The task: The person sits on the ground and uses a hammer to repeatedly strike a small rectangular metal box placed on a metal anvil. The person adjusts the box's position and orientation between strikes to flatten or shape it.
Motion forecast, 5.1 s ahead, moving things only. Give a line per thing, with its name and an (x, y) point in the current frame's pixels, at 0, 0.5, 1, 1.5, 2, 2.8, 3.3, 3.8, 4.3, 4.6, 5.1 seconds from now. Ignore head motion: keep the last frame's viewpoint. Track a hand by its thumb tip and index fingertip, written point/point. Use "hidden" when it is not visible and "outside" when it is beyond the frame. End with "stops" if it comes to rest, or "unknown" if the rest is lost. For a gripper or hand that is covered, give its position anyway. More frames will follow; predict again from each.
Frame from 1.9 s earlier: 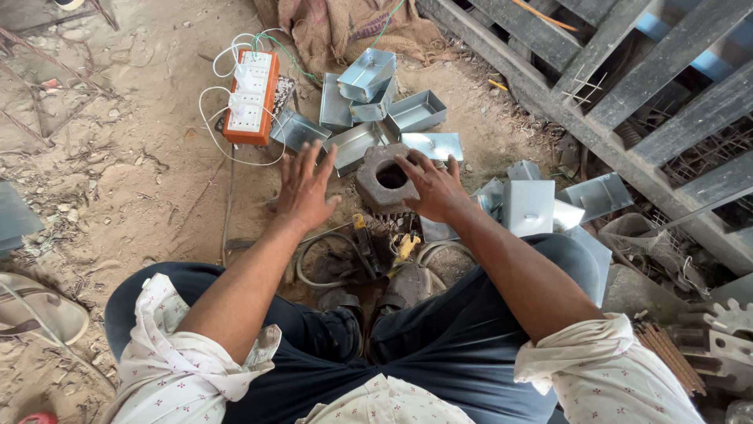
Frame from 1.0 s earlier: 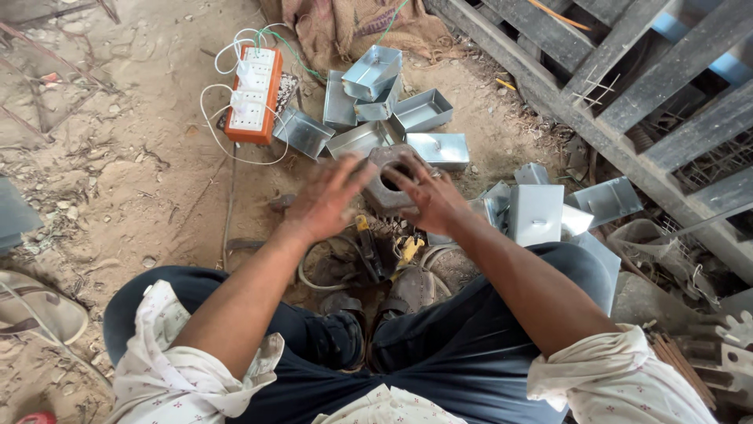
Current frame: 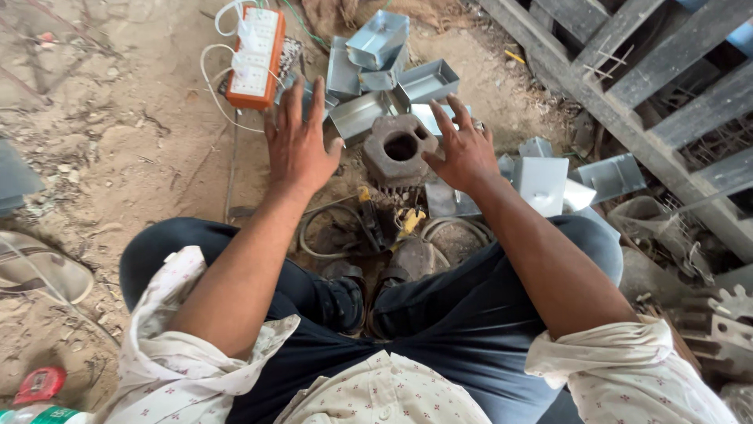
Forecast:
left hand: (341, 145)/(318, 80) (360, 141)/(347, 64) (368, 126)/(352, 57) (367, 106)/(336, 48) (369, 122)/(347, 49) (373, 132)/(357, 119) (366, 94)/(344, 127) (431, 144)/(413, 116) (428, 165)/(427, 153) (420, 155)/(411, 143) (324, 73)/(315, 102)
right hand: (425, 158)/(435, 101) (411, 142)/(420, 79) (401, 142)/(411, 78) (428, 139)/(444, 78) (438, 146)/(457, 86) (428, 151)/(439, 95) (441, 140)/(448, 159) (384, 201)/(383, 164) (394, 225)/(390, 199) (401, 212)/(391, 189) (417, 170)/(417, 138)

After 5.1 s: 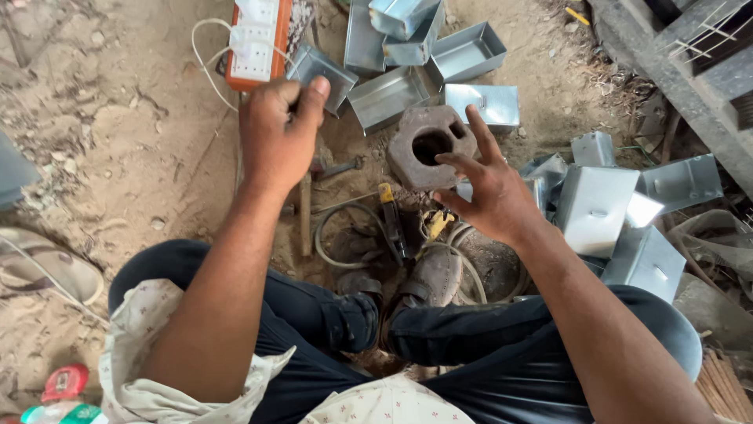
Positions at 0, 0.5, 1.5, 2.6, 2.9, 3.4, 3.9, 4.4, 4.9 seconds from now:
left hand: (325, 89)/(315, 123) (321, 103)/(301, 101) (332, 113)/(323, 100) (335, 114)/(327, 103) (336, 116)/(328, 104) (339, 117)/(330, 105) (340, 121)/(331, 109) (346, 123)/(338, 109) (519, 189)/(505, 150)
right hand: (439, 199)/(441, 158) (459, 184)/(465, 144) (466, 173)/(477, 135) (463, 181)/(470, 141) (461, 182)/(469, 142) (459, 184)/(466, 142) (459, 186)/(465, 146) (458, 186)/(466, 147) (456, 197)/(461, 157)

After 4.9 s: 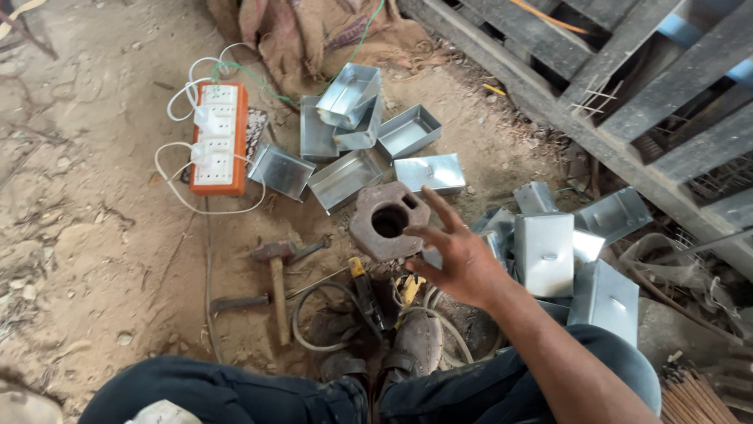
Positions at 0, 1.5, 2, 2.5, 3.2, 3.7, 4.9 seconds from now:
left hand: (442, 270)/(428, 235) (448, 260)/(436, 226) (338, 266)/(342, 241) (333, 259)/(332, 234) (328, 257)/(328, 231) (325, 255)/(322, 231) (322, 254)/(318, 233)
right hand: (407, 267)/(406, 229) (410, 270)/(407, 231) (406, 270)/(400, 233) (399, 290)/(387, 247) (403, 310)/(386, 267) stops

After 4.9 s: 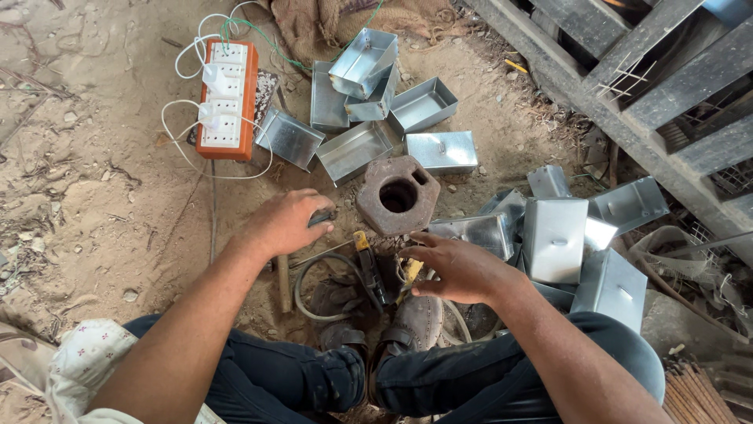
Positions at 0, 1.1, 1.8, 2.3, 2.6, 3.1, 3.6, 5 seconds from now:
left hand: (332, 229)/(329, 208) (334, 228)/(333, 205) (330, 224)/(327, 200) (329, 224)/(326, 200) (329, 224)/(326, 200) (329, 222)/(329, 193) (325, 221)/(327, 184) (320, 219)/(316, 187)

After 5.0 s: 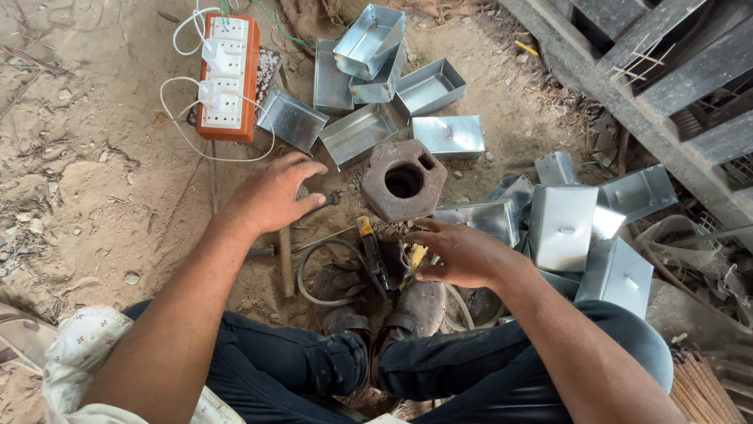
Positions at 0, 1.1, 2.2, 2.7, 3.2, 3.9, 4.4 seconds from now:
open rectangular metal box: (369, 40) (381, 41) (439, 148) (445, 179) (409, 155) (398, 179) (453, 143)
left hand: (324, 201)/(320, 168) (365, 89)/(364, 63) (412, 198)/(412, 198) (386, 188)/(372, 150) (358, 156)/(349, 133) (324, 148)/(305, 126) (370, 173)/(374, 153)
right hand: (416, 276)/(404, 233) (438, 277)/(422, 237) (481, 171)/(436, 158) (453, 207)/(450, 162) (442, 174)/(418, 171) (407, 233)/(427, 164) (507, 171)/(459, 166)

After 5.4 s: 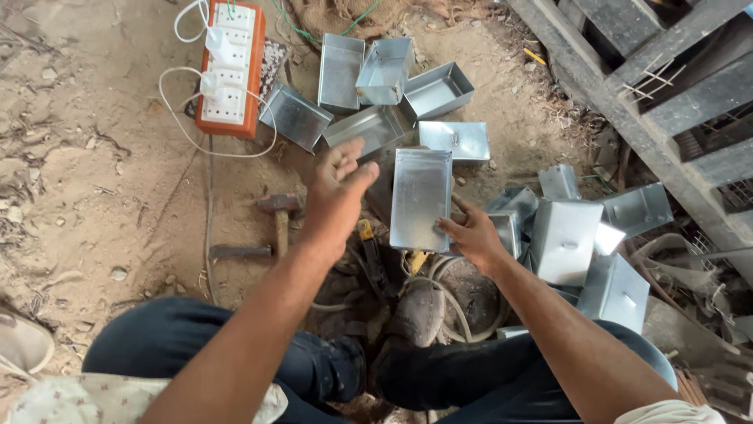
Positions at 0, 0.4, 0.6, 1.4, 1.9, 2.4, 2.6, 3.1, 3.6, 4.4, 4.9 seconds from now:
open rectangular metal box: (421, 199) (422, 180) (416, 184) stops
left hand: (372, 168)/(360, 144) (386, 192)/(376, 172) (385, 191)/(378, 170) (262, 124)/(258, 103) (266, 124)/(264, 107) (269, 129)/(268, 114) (272, 129)/(271, 115) (278, 133)/(278, 118) (286, 139)/(282, 118) (351, 164)/(253, 102) (323, 170)/(220, 135)
right hand: (440, 221)/(453, 193) (442, 200)/(453, 175) (454, 186)/(451, 172) (445, 227)/(446, 190) (434, 224)/(433, 193) (431, 224)/(428, 194) (430, 225)/(428, 194) (431, 224)/(428, 193) (429, 225)/(427, 196) (448, 191)/(525, 135) (478, 188)/(577, 148)

